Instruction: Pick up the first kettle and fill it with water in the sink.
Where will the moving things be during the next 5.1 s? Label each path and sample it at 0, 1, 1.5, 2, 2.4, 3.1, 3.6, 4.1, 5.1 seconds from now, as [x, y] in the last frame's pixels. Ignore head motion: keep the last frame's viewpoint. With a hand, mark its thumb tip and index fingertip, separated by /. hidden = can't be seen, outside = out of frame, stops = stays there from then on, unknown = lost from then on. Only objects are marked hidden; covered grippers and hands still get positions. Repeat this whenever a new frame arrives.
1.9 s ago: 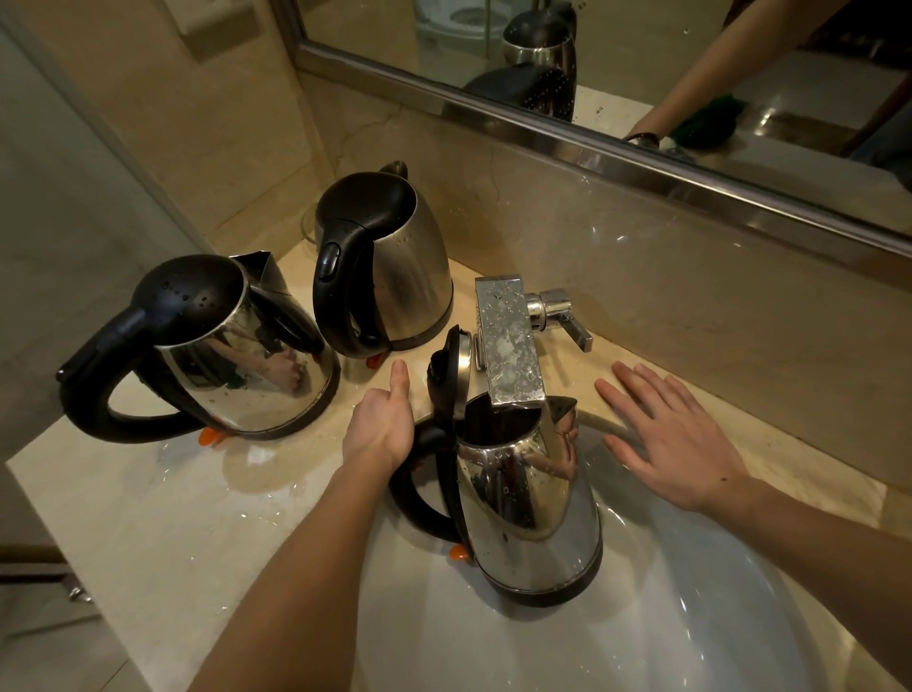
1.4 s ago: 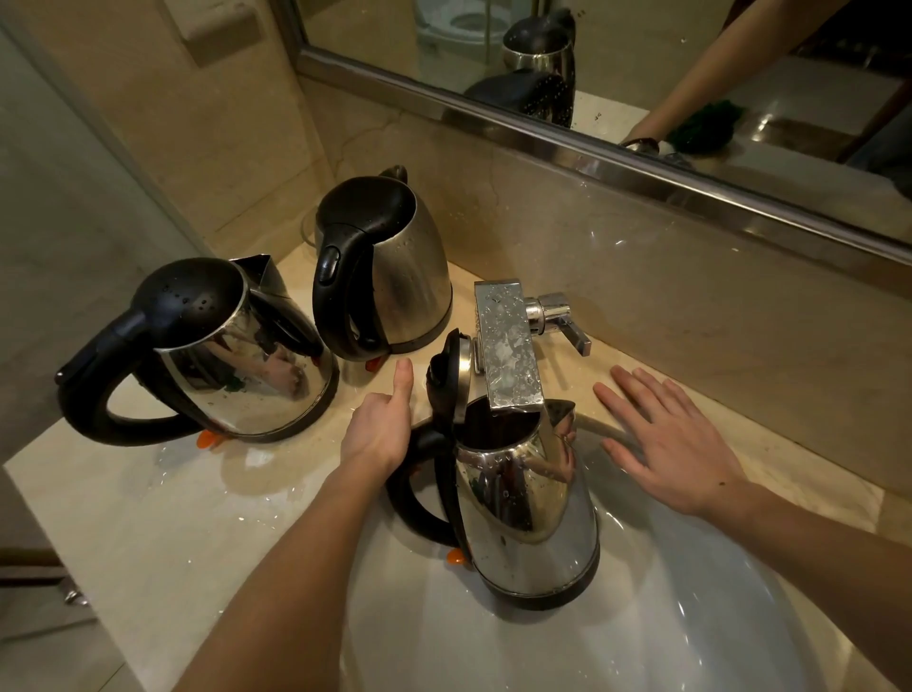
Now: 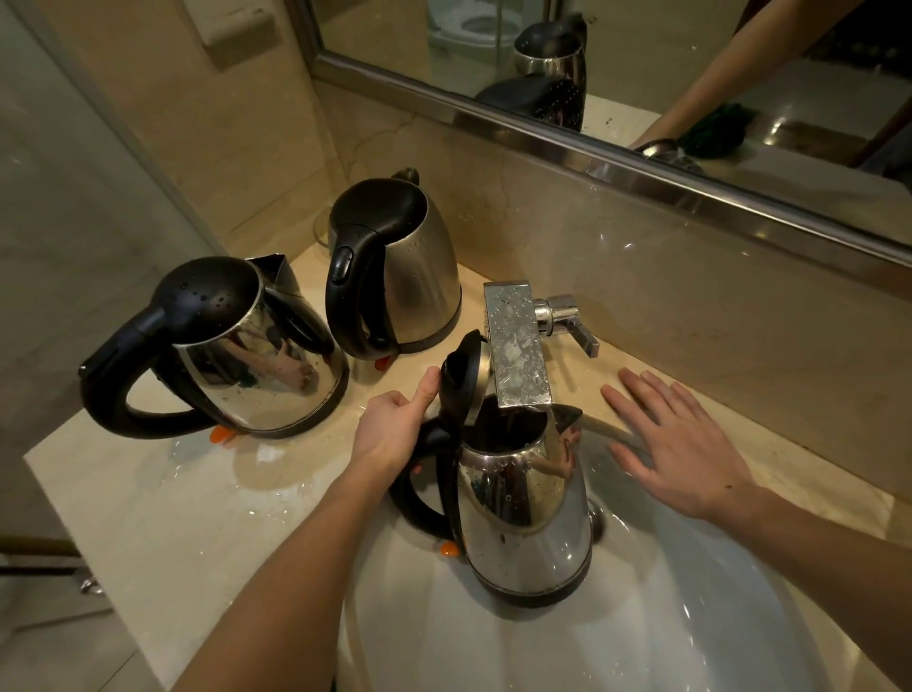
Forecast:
left hand: [437, 365]/[429, 416] [443, 366]/[421, 421] [444, 365]/[423, 418] [410, 359]/[416, 417] [406, 361]/[416, 415] [401, 359]/[414, 414] [403, 362]/[413, 411] stops

